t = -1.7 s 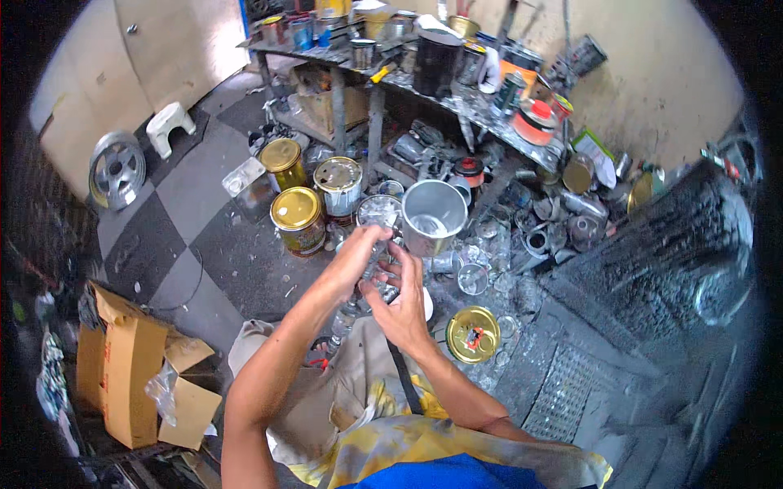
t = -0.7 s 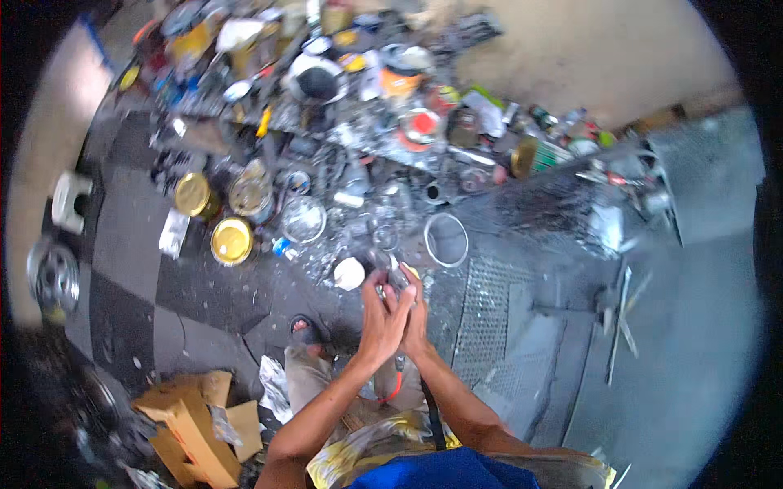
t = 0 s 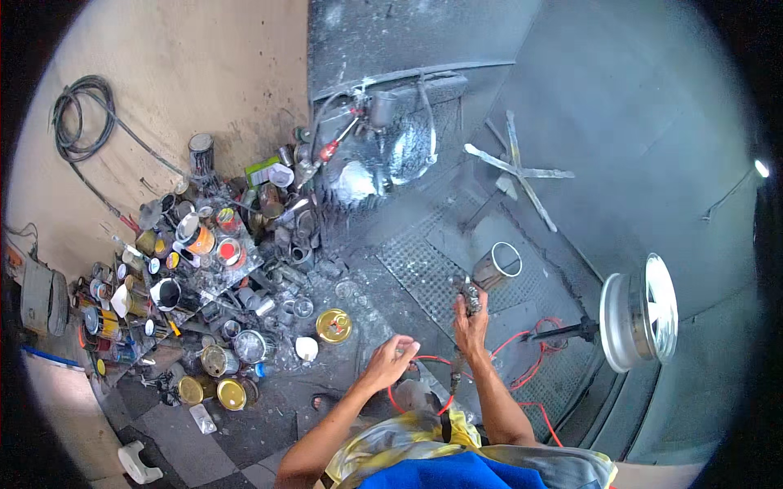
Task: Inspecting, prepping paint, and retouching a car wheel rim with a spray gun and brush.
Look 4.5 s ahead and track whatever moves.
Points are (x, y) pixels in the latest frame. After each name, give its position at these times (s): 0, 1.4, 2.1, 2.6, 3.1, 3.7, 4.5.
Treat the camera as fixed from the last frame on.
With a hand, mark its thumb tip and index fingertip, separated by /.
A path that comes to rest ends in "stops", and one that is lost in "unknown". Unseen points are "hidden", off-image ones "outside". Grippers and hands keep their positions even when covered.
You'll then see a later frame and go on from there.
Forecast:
metal spray gun with paint cup: (478, 284) (459, 227) (454, 213) (474, 202) (487, 201) (493, 200) (495, 202)
left hand: (417, 347)/(411, 342) (462, 229)/(433, 249) (457, 215)/(430, 236) (476, 212)/(475, 206) (487, 208)/(488, 205) (491, 211)/(493, 205) (475, 250)/(479, 253)
right hand: (461, 299)/(470, 289) (454, 234)/(454, 235) (448, 221)/(450, 222) (467, 222)/(466, 221) (477, 224)/(476, 226) (481, 221)/(480, 221) (488, 202)/(490, 201)

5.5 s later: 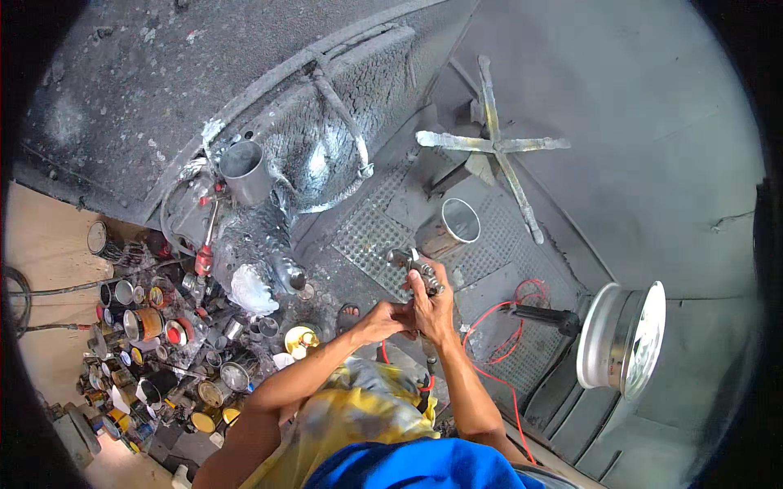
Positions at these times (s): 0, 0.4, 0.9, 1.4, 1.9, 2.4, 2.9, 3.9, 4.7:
metal spray gun with paint cup: (427, 253) (425, 252) (420, 264) (431, 305) (484, 416) (499, 464) (523, 470) (518, 474) (511, 473)
white cloth rag: hidden hidden hidden outside outside (504, 487) outside (514, 473) (507, 486)
left hand: (416, 325)/(421, 323) (413, 321)/(420, 321) (404, 334)/(413, 325) (401, 342)/(402, 321) (472, 420)/(474, 409) (498, 468)/(499, 461) (525, 472)/(517, 470) (513, 478)/(510, 474) (501, 481)/(507, 473)
right hand: (414, 275)/(419, 265) (410, 272)/(415, 261) (404, 287)/(410, 275) (417, 339)/(430, 322) (464, 446)/(481, 436) outside outside (502, 488)/(523, 475) outside

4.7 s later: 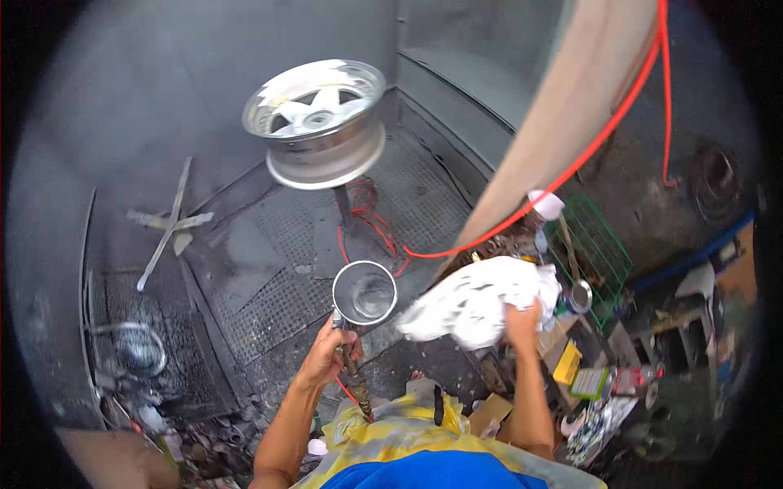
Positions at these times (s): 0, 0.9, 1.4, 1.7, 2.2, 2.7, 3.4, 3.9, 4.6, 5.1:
metal spray gun with paint cup: (352, 320) (212, 268) (143, 197) (141, 136) (191, 58) (250, 39) (309, 71) (308, 70) (325, 80) (323, 83)
white cloth rag: (475, 301) (487, 284) (487, 284) (487, 284) hidden hidden hidden hidden hidden hidden
silver car wheel rim with masking tape: (318, 122) (318, 122) (318, 122) (318, 122) (318, 122) (318, 122) (322, 136) (325, 138) (341, 97) (344, 91)
left hand: (352, 339)/(358, 323) (224, 300)/(225, 281) (187, 267)/(167, 233) (187, 197)/(188, 185) (251, 104)/(246, 105) (281, 85)/(278, 86) (294, 117)/(297, 110) (299, 115)/(305, 105) (295, 76)/(297, 76) (299, 75)/(303, 73)
right hand: (503, 299)/(508, 288) (230, 313)/(214, 285) (137, 233)/(135, 211) (125, 162)/(136, 146) (178, 68)/(183, 62) (234, 44)/(244, 39) (293, 82)/(306, 78) (292, 82)/(305, 74) (308, 85)/(319, 86) (311, 84)/(321, 87)

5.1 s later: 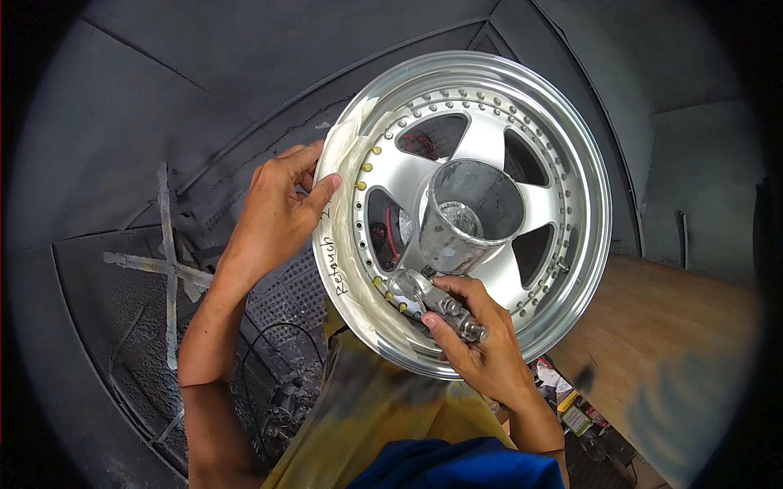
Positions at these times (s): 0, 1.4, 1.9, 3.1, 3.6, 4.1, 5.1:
metal spray gun with paint cup: (440, 269) (465, 260) (466, 254) (448, 243) (452, 236) (462, 229) (451, 239)
silver car wheel rim with masking tape: (461, 214) (439, 235) stops
left hand: (338, 180)/(339, 148) (477, 374)/(472, 359) (483, 370)/(478, 359) (460, 359)/(464, 357) (461, 354)/(469, 350) (464, 357)/(475, 341) (430, 338)/(435, 320)
right hand: (430, 320)/(439, 286) (438, 341)/(456, 289) (446, 327)/(462, 280) (420, 299)/(436, 262) (423, 292)/(440, 257) (430, 281)/(449, 248) (432, 285)/(450, 252)

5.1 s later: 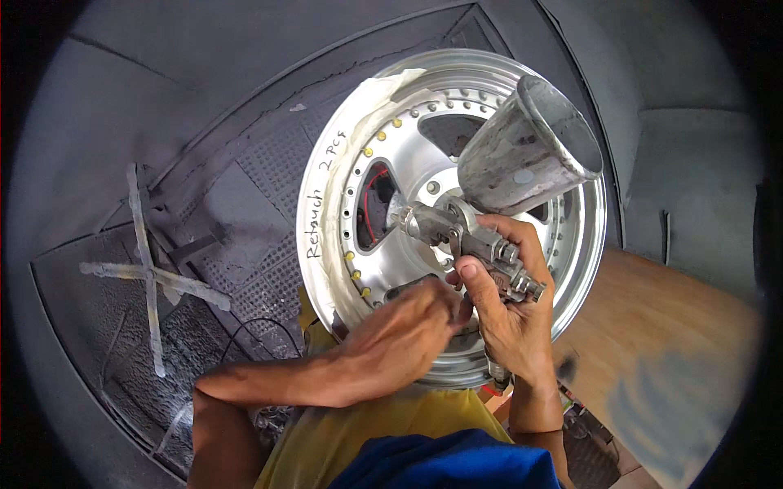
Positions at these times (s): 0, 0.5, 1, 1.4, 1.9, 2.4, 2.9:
left hand: (447, 324)/(450, 305) (363, 257)/(354, 242) (366, 244)/(360, 225) (369, 264)/(361, 244) (373, 270)/(363, 243) (437, 350)/(422, 347) (446, 365)/(425, 359)

